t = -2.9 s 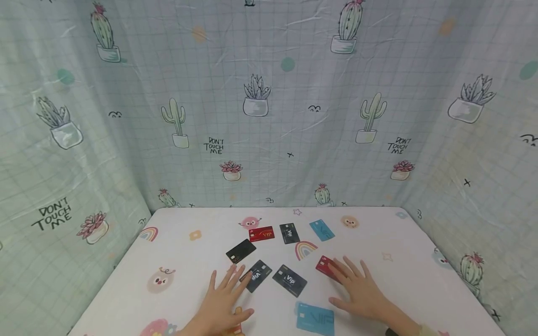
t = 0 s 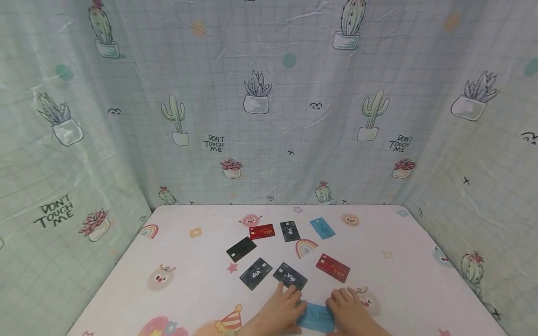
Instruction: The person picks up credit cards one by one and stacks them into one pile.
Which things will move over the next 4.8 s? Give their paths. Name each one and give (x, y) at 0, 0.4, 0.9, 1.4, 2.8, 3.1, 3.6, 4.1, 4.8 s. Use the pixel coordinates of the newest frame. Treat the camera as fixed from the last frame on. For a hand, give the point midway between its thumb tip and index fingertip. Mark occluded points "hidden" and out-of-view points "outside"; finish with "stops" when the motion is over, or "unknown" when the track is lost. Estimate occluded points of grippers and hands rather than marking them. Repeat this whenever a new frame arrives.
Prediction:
light blue VIP card: (316, 317) (317, 317) (317, 317) (317, 317) (317, 313) (316, 310) (315, 304) (312, 295) (309, 284)
left hand: (304, 321) (304, 321) (305, 318) (305, 318) (306, 315) (304, 313) (302, 307) (300, 299) (298, 287)
right hand: (324, 324) (323, 322) (322, 323) (322, 322) (321, 318) (321, 315) (320, 309) (318, 299) (316, 287)

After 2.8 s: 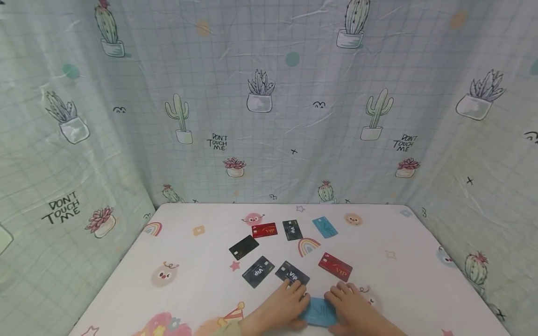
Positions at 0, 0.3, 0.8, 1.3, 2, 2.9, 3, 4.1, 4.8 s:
light blue VIP card: (319, 312) (318, 309) (317, 303) (314, 294) (311, 283) (310, 272) (310, 271) (306, 255) (305, 246)
left hand: (308, 313) (306, 312) (304, 305) (302, 297) (300, 285) (299, 275) (298, 274) (295, 257) (294, 249)
right hand: (323, 317) (323, 314) (322, 308) (320, 298) (318, 286) (318, 275) (317, 274) (313, 255) (311, 248)

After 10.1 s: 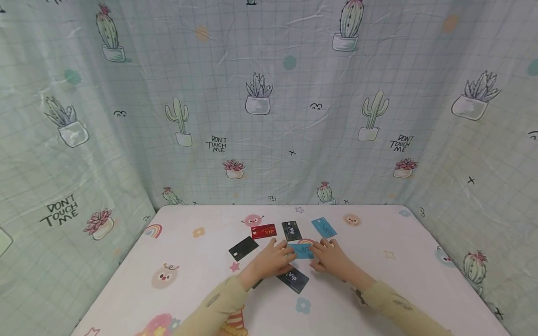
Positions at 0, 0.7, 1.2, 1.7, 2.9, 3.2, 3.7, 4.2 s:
left hand: (294, 263) (289, 275) (282, 280) (280, 277) (286, 276) (284, 279) (283, 283) (283, 283)
right hand: (308, 258) (309, 265) (307, 275) (301, 279) (295, 283) stops

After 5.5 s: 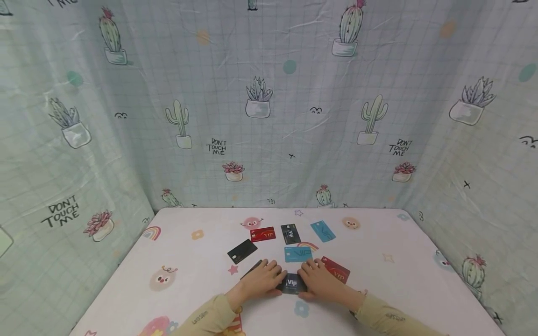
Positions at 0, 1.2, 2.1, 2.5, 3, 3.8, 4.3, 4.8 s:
black VIP card: (292, 284) (292, 281) (295, 277) (296, 272) (298, 267) (299, 256) stops
left hand: (283, 285) (283, 283) (285, 278) (286, 273) (288, 268) (289, 258) stops
right hand: (297, 286) (297, 283) (300, 280) (301, 274) (304, 269) (304, 258) (303, 253) (304, 253)

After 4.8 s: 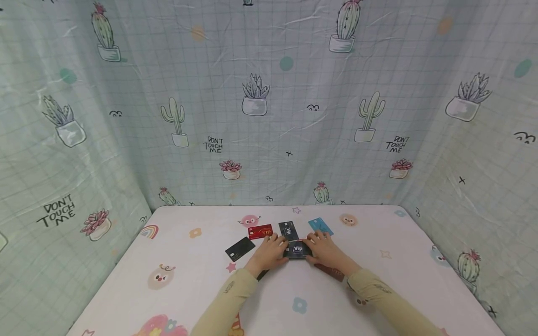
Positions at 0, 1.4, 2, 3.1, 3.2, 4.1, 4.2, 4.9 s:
left hand: (287, 252) (286, 254) (285, 254) (286, 254) (286, 254) (283, 261) (283, 265) (270, 282)
right hand: (302, 250) (299, 251) (300, 252) (304, 251) (304, 252) (306, 257) (306, 259) (298, 268)

